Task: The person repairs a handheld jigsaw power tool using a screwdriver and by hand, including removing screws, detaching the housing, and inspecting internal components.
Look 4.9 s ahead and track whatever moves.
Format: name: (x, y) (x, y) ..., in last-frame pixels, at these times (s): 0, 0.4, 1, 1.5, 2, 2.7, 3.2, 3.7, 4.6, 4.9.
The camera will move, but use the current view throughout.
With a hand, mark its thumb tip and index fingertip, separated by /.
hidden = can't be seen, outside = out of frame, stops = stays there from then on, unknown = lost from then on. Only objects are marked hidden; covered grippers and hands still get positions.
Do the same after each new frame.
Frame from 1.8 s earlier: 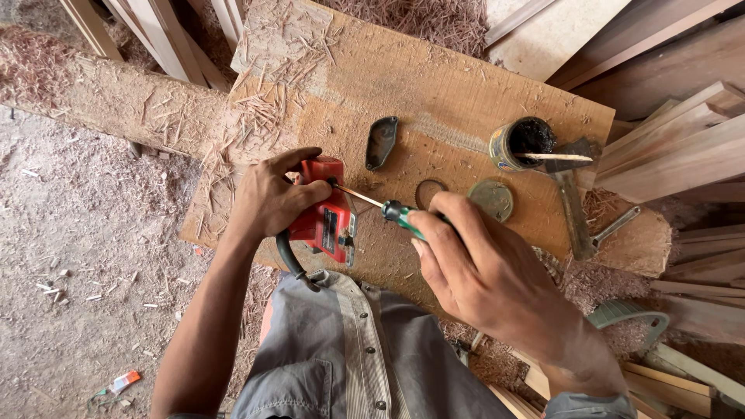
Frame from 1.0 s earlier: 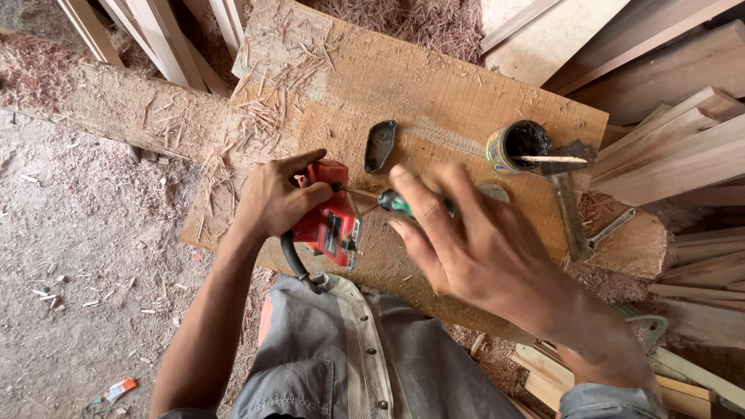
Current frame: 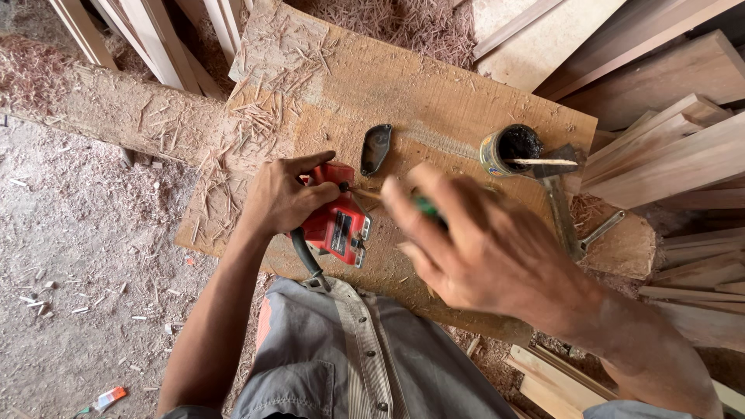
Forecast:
green-handled screwdriver: (413, 201) (393, 207) (391, 204) (398, 197) (392, 198) (396, 194) (399, 192) (415, 201) (391, 175) (381, 182)
left hand: (331, 188)/(329, 154) (332, 189)/(329, 155) (327, 189)/(324, 153) (327, 189)/(326, 154) (328, 190)/(325, 156) (332, 191)/(334, 167) (323, 185)/(330, 161) (324, 182)/(330, 161) (335, 188)/(324, 155) (316, 178)/(319, 149)
right hand: (420, 230)/(402, 204) (432, 218)/(392, 204) (419, 225)/(406, 227) (420, 212)/(402, 182) (407, 224)/(398, 214) (425, 194)/(417, 188) (439, 194)/(420, 185) (448, 215)/(435, 208) (426, 187)/(401, 174) (390, 204)/(402, 196)

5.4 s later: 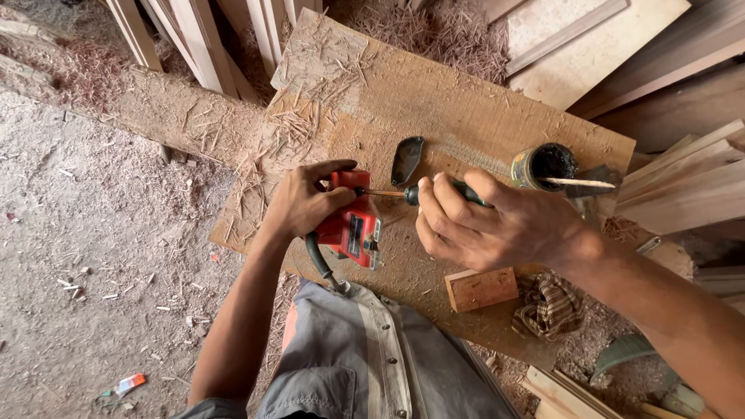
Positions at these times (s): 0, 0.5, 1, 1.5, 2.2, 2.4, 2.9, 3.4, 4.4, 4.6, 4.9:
green-handled screwdriver: (416, 194) (413, 189) (459, 183) (389, 234) (391, 236) (392, 237) (390, 243) (390, 232) (442, 220) (435, 213) (435, 192)
left hand: (346, 193)/(354, 166) (354, 195)/(352, 161) (352, 198)/(352, 165) (349, 200)/(350, 166) (354, 199)/(352, 164) (353, 201)/(352, 165) (354, 198)/(354, 166) (353, 193)/(354, 166) (356, 190)/(356, 162) (361, 189)/(359, 163) (365, 191)/(362, 164)
right hand: (430, 209)/(434, 202) (430, 207)/(427, 201) (462, 200)/(459, 179) (375, 223)/(363, 199) (378, 226)/(366, 200) (380, 229)/(366, 200) (376, 235)/(366, 201) (378, 229)/(365, 197) (443, 241)/(430, 212) (463, 232)/(440, 188) (467, 214)/(440, 196)

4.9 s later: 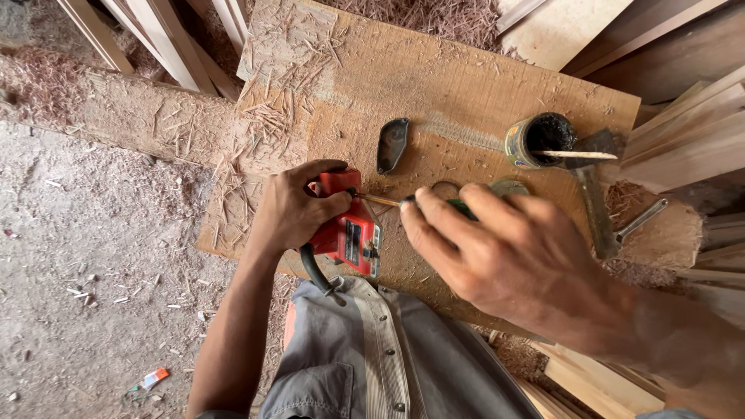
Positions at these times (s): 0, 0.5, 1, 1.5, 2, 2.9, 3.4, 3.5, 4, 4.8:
red electric power tool: (346, 225) (343, 219) (334, 218) (338, 218) (339, 217) (339, 217) (340, 217) (341, 217) (342, 216) (287, 188)
green-handled screwdriver: (410, 204) (396, 213) (386, 218) (379, 219) (381, 218) (384, 223) (388, 229) (391, 225) (389, 225) (406, 245)
left hand: (345, 195)/(340, 164) (337, 191)/(336, 161) (325, 191)/(330, 159) (329, 190)/(333, 158) (329, 190)/(334, 158) (329, 189)/(331, 156) (331, 190)/(334, 155) (331, 190)/(334, 155) (332, 188)/(335, 156) (191, 189)/(249, 172)
right hand: (448, 223)/(415, 209) (424, 244)/(419, 201) (414, 243)/(401, 200) (397, 232)/(385, 195) (401, 237)/(394, 180) (400, 238)/(394, 189) (411, 250)/(408, 205) (414, 240)/(408, 207) (404, 250)/(405, 212) (415, 257)/(414, 245)

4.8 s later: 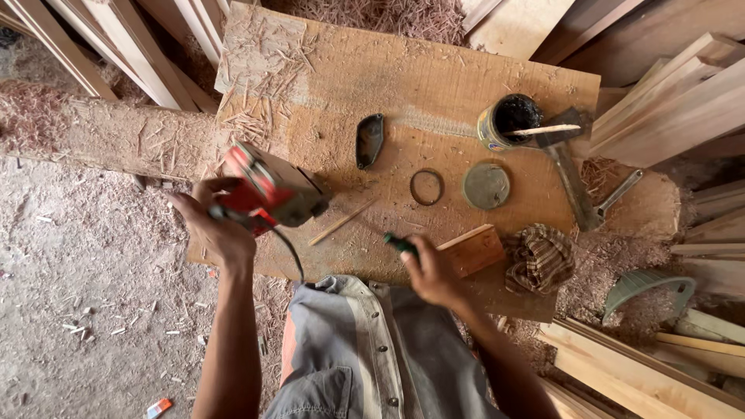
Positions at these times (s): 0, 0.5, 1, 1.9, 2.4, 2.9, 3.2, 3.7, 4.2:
red electric power tool: (270, 192) (272, 188) (314, 206) (317, 206) (329, 214) (329, 223) (330, 225) (337, 226) (345, 224)
green-handled screwdriver: (392, 240) (396, 265) stops
rubber drive belt ring: (426, 186) (419, 178) (392, 189) (326, 215) (344, 208) (343, 216) (343, 216) (354, 214) (364, 214)
left hand: (173, 199)/(231, 180) (257, 193)/(240, 188) (260, 191)/(272, 199) (304, 195)/(229, 193) (325, 216)/(313, 184) (324, 222)/(323, 204) (324, 227)/(318, 208) (326, 222)/(330, 206) (331, 215)/(335, 206)
right hand: (404, 252)/(402, 241) (407, 195)/(412, 191) (368, 210)/(367, 208) (337, 232)/(340, 222) (355, 227)/(367, 226) (370, 223)/(374, 213) (370, 220)/(374, 211) (377, 222)/(376, 213) (380, 219)/(381, 212)

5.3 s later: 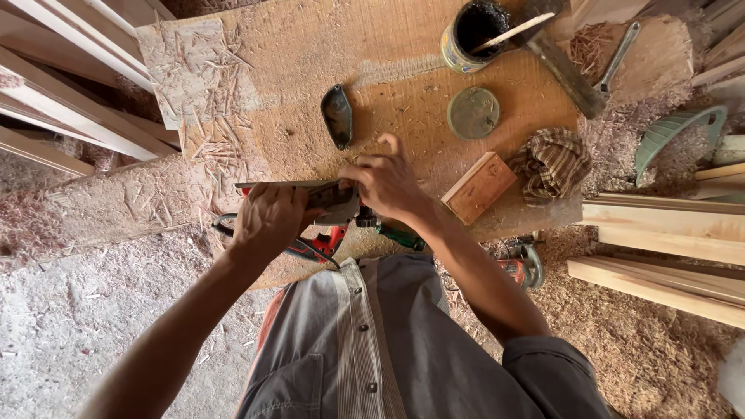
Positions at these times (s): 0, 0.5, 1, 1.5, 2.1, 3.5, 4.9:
red electric power tool: (322, 211) (320, 211) (313, 214) (311, 213) (306, 214) (289, 207) (281, 200)
left hand: (322, 212)/(298, 198) (312, 214)/(292, 199) (304, 224)/(270, 195) (307, 223)/(266, 185) (306, 224)/(266, 183) (281, 213)/(243, 174) (270, 187)/(198, 188)
right hand: (356, 181)/(343, 177) (359, 155)/(355, 153) (351, 186)/(362, 188) (342, 184)/(355, 186) (325, 190)/(339, 184) (325, 194)/(325, 176) (298, 205)/(293, 181)

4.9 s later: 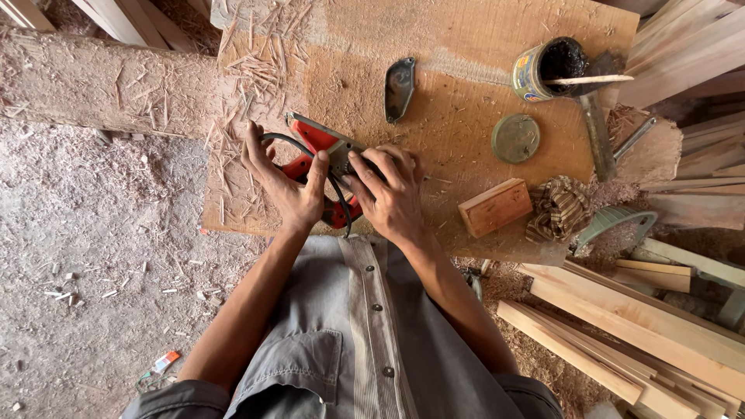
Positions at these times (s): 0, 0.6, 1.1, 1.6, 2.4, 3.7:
red electric power tool: (332, 170) (342, 166) (359, 168) (361, 172) (359, 165) (361, 163)
rubber drive belt ring: hidden hidden (383, 160) (382, 153) (376, 144) (376, 136)
left hand: (323, 153)/(245, 126) (325, 149)/(249, 126) (330, 145)/(255, 118) (331, 136)/(266, 106) (332, 130)/(266, 96) (321, 135)/(275, 88)
right hand: (345, 181)/(352, 155) (360, 184)/(345, 165) (425, 188)/(430, 179) (404, 189)/(414, 179) (399, 168)/(401, 138) (375, 204)/(359, 197)

